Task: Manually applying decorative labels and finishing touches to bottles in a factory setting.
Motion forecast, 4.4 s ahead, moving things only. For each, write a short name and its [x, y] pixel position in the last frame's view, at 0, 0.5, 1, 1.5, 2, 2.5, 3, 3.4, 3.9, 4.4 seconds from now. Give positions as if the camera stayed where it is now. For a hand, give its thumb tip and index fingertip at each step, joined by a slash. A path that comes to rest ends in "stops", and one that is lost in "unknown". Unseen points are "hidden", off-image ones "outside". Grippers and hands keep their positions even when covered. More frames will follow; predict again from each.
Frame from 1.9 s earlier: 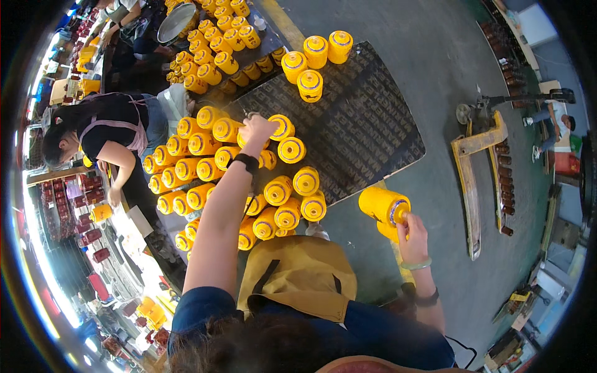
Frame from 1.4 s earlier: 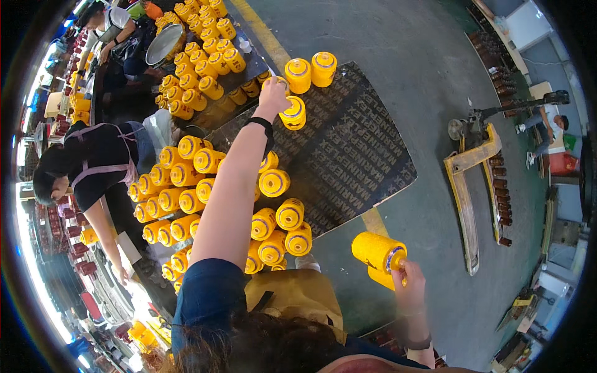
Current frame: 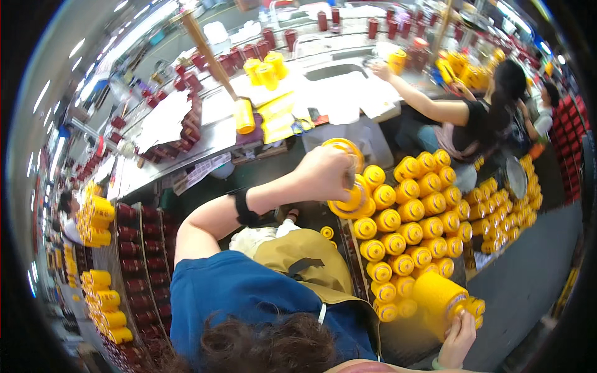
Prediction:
pair of yellow bottles: [440, 300] [237, 123] [203, 124] [214, 128] [216, 125] stops
pair of yellow bottles: [348, 182] [204, 143] [202, 131] [202, 128] [196, 128] stops
left hand: [345, 193]/[342, 186] [202, 139]/[198, 139] [201, 125]/[195, 129] [201, 125]/[198, 130] [197, 128]/[193, 129] [203, 121]/[199, 117] [255, 97]/[247, 95] [302, 172]/[301, 163] [285, 209]/[281, 199] [279, 216]/[274, 208]
right hand: [456, 318]/[458, 313] [251, 123]/[246, 120] [209, 123]/[203, 125] [215, 129]/[213, 129] [214, 130]/[214, 130] [228, 134]/[227, 132] [403, 246]/[407, 243] [470, 322]/[476, 317] [473, 316]/[482, 309] [476, 308]/[477, 309]

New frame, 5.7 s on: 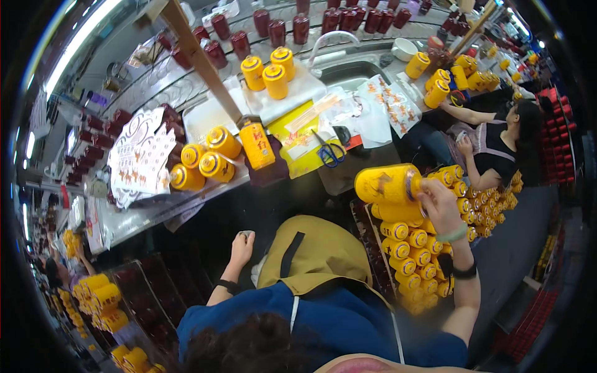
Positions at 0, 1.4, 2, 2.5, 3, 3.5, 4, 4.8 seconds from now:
pair of yellow bottles: [391, 191] [282, 93] [287, 95] stops
left hand: [253, 233]/[251, 235] [197, 223]/[199, 226] [206, 229]/[205, 231] [207, 242]/[206, 238] [220, 242]/[220, 237] [241, 221]/[240, 216] [264, 218]/[260, 218] [248, 244]/[268, 245]
right hand: [421, 196]/[423, 189] [272, 98]/[272, 96] [298, 249]/[297, 249] [273, 271]/[276, 272] [276, 241]/[278, 243] [299, 201]/[301, 203] [315, 205]/[318, 207] [320, 190]/[317, 189]

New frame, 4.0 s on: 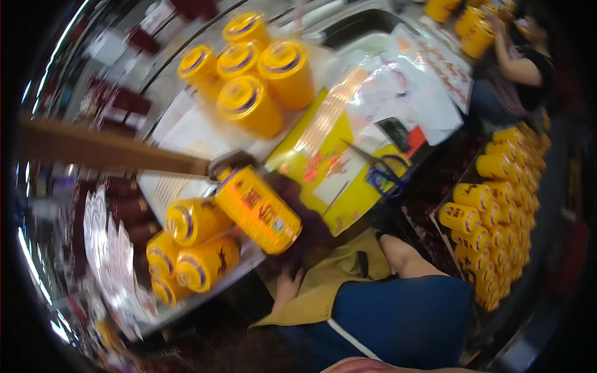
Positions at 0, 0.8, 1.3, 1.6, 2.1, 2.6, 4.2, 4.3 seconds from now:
yellow bottle with red characters: [257, 210] [257, 210] [257, 210] [258, 208] [257, 202] [264, 201] stops
dark scraper card: [394, 133] [394, 133] [394, 133] [394, 133] [394, 133] [397, 121] [360, 182] [359, 181]
left hand: [301, 272]/[295, 271] outside outside/[325, 368] [298, 259]/[249, 236] [282, 232]/[236, 219] [283, 235]/[240, 218] [285, 233]/[240, 222] [285, 233]/[239, 223]
right hand: [355, 220]/[358, 219] [381, 237]/[374, 233] [388, 164]/[390, 154] [388, 171]/[390, 154] [384, 164]/[385, 148] [398, 129]/[398, 106] [339, 186]/[352, 177] [339, 186]/[351, 178]

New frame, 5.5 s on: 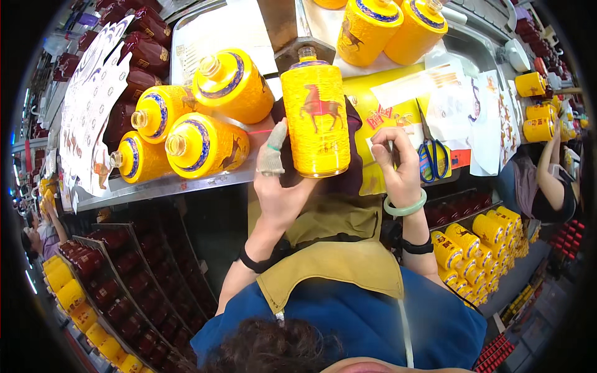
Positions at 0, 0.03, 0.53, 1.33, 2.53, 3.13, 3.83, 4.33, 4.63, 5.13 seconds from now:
yellow bottle with red characters: [315, 118] [315, 118] [314, 118] [316, 120] [331, 138] [314, 114] stops
dark scraper card: [394, 154] [394, 154] [376, 148] [371, 144] [389, 160] [401, 163] [409, 164] [399, 169] [417, 158] [394, 100]
left hand: [319, 165]/[282, 123] [321, 166]/[282, 124] [242, 156]/[274, 105] [235, 122]/[269, 101] [323, 173]/[295, 112] [288, 110]/[299, 107] [321, 163]/[278, 121] [317, 162]/[290, 127] [319, 167]/[290, 131] [362, 209]/[370, 189]
right hand: [372, 146]/[379, 144] [372, 146]/[378, 144] [342, 175]/[358, 116] [345, 147]/[354, 112] [351, 176]/[372, 112] [337, 118]/[342, 94] [411, 165]/[414, 150] [408, 167]/[405, 154] [423, 155]/[425, 140] [422, 155]/[434, 142]

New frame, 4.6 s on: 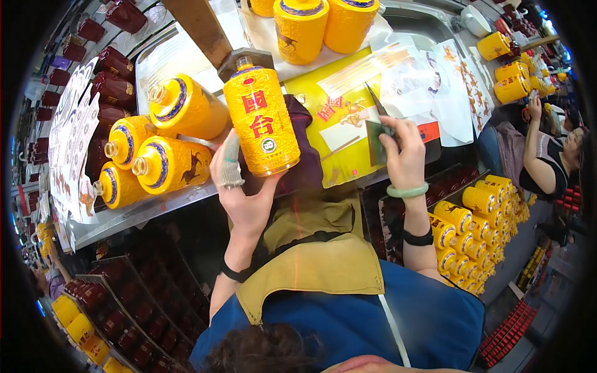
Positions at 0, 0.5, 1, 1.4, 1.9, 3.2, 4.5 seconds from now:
dark scraper card: [378, 141] [344, 89] stops
blue-handled scissors: [384, 114] [385, 127] [410, 141] [365, 204] [355, 197] [382, 187] [399, 144]
thin gold decal strip: [346, 145] [346, 145] [346, 145] [346, 145] [346, 145] [346, 145] [362, 137]
left hand: [277, 167]/[239, 137] [331, 201]/[332, 180] [322, 190]/[322, 168] [314, 186]/[316, 169] [314, 187]/[316, 169] [330, 169]/[322, 140] [339, 162]/[343, 152]
right hand: [384, 137]/[382, 120] [386, 137]/[396, 122] [395, 165]/[399, 153] [363, 211]/[360, 224] [355, 200]/[344, 218] [377, 206]/[361, 201] [374, 154]/[386, 153]

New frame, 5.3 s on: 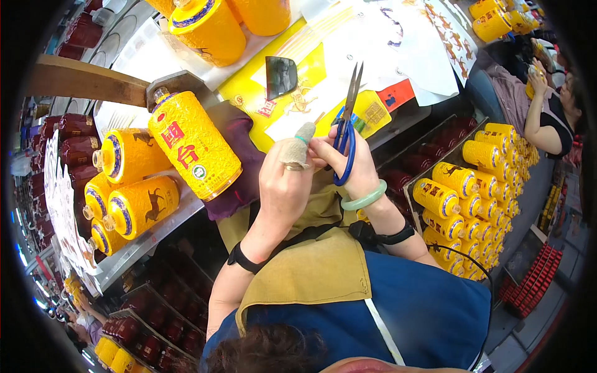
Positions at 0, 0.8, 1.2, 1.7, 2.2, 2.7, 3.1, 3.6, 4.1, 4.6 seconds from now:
blue-handled scissors: [346, 128] [353, 140] [301, 133] [310, 126] [355, 126] [352, 140] [297, 123] [318, 139] [328, 128] [309, 120]
thin gold decal strip: [317, 121] [317, 164] [315, 159] [313, 152] [310, 145] [299, 185] hidden hidden hidden hidden
left hand: [307, 151]/[306, 136] [289, 168]/[289, 160] [275, 189]/[271, 179] [271, 199]/[263, 183] [292, 197]/[283, 172] [282, 186]/[271, 168] [255, 163]/[250, 148] [282, 162]/[275, 142] [241, 151]/[242, 135] [234, 173]/[241, 152]
right hand: [315, 141]/[325, 137] [324, 154]/[335, 149] [309, 135]/[314, 121] [314, 128]/[319, 122] [320, 143]/[333, 131] [312, 170]/[329, 152] [287, 142]/[305, 135] [296, 160]/[304, 155] [292, 146]/[312, 131] [281, 140]/[300, 132]

